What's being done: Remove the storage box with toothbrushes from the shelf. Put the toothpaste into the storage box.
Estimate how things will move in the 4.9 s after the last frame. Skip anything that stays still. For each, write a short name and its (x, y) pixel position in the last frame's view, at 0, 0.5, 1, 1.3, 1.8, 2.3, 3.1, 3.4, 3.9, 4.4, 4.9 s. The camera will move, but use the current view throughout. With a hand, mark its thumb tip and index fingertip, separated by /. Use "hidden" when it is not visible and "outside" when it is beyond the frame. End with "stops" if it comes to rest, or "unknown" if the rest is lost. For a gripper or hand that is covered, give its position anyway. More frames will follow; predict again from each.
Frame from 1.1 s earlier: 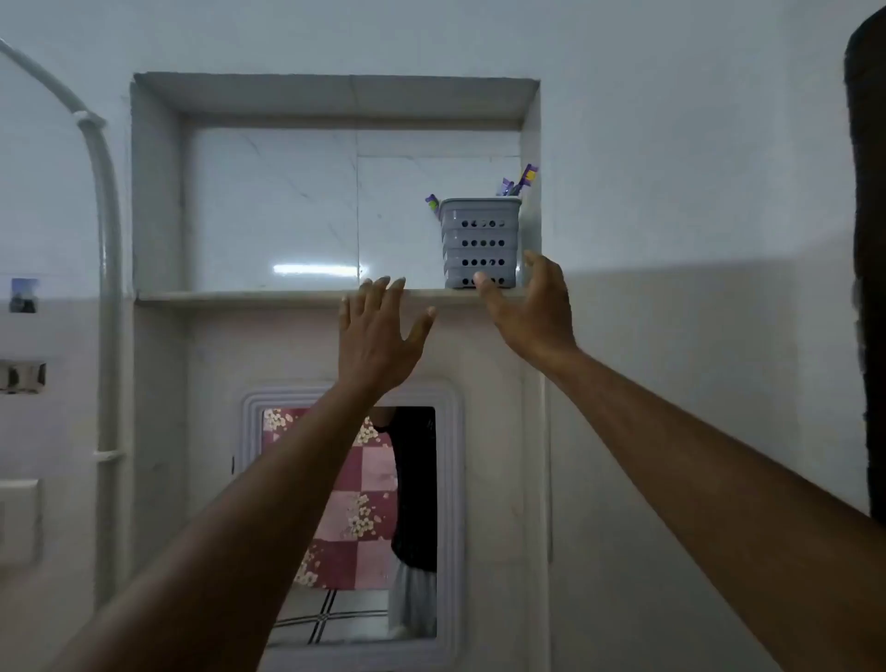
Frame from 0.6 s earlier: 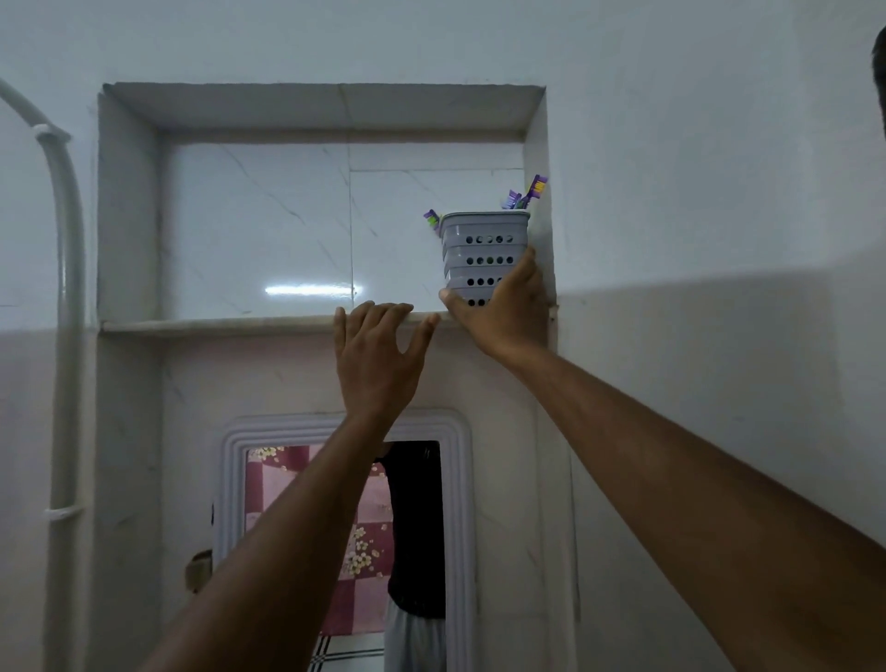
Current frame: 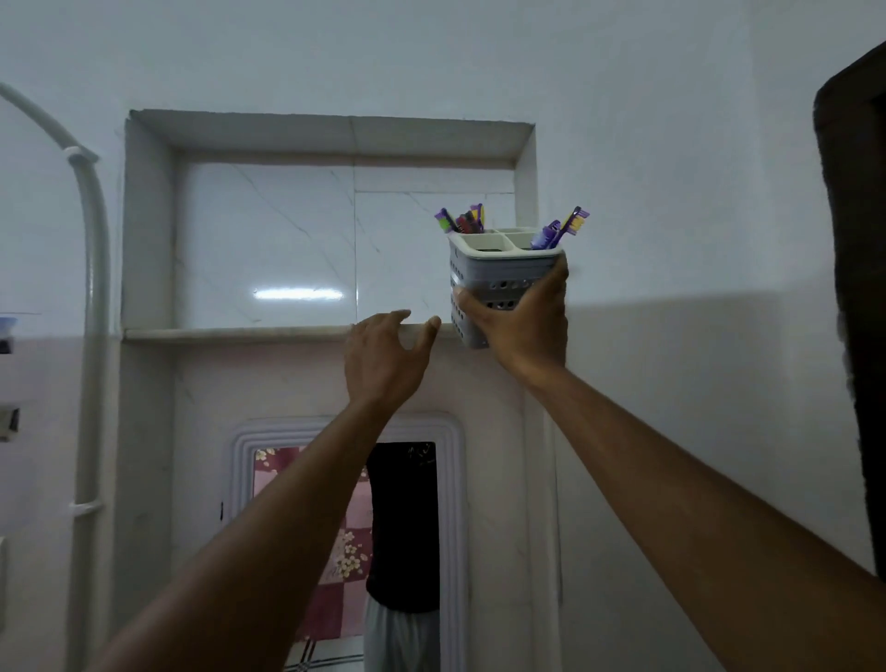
gray perforated toothbrush storage box: (504, 284) (519, 485) outside outside outside outside outside outside outside outside outside
left hand: (434, 317)/(406, 309) (414, 488)/(399, 459) outside outside outside outside outside outside outside outside outside
right hand: (458, 288)/(556, 248) (469, 497)/(564, 443) outside outside outside outside outside outside outside outside outside

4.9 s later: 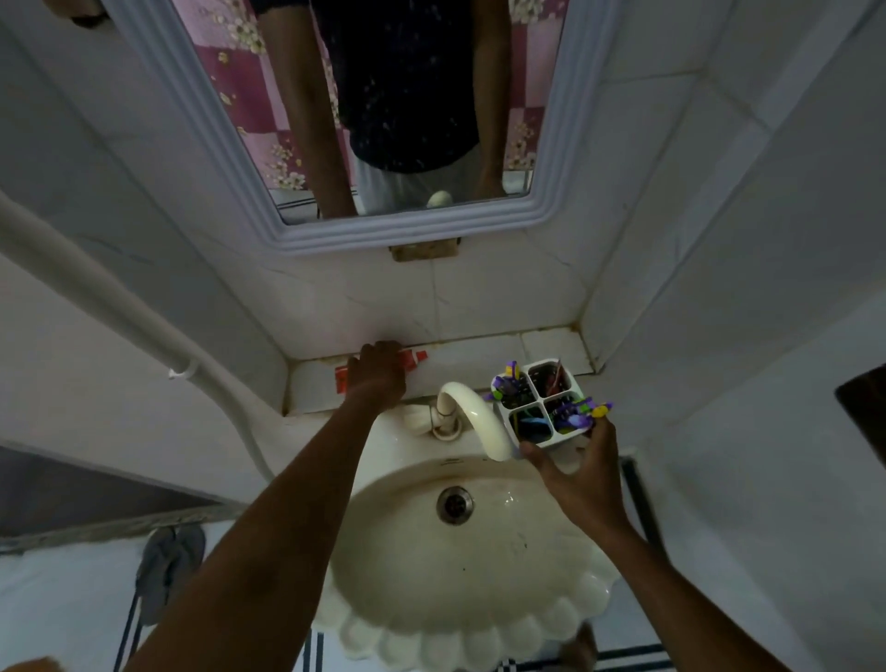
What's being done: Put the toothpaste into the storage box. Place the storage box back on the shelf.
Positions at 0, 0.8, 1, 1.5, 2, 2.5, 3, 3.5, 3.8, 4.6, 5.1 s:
gray perforated toothbrush storage box: (543, 406) (542, 409) (545, 414) (548, 415) (554, 418) (549, 416) (582, 396) outside hidden hidden hidden
red and purple toothpaste tube: (554, 378) (541, 369) (538, 365) (528, 359) (528, 358) (528, 361) (554, 334) hidden hidden hidden hidden
orange-red toothpaste tube: (381, 369) (453, 356) (513, 392) (556, 439) (564, 445) (541, 432) (569, 400) outside hidden hidden hidden
left hand: (401, 371)/(397, 347) (454, 366)/(452, 326) (492, 389)/(487, 377) (537, 401)/(535, 392) (549, 436)/(544, 414) (532, 401)/(526, 400) (518, 370)/(498, 361) (668, 1)/outside unknown
right hand: (526, 449)/(570, 421) (528, 444)/(572, 411) (553, 430)/(573, 410) (575, 419)/(569, 416) (578, 418)/(571, 416) (526, 472)/(576, 415) (542, 427)/(612, 367) outside unknown

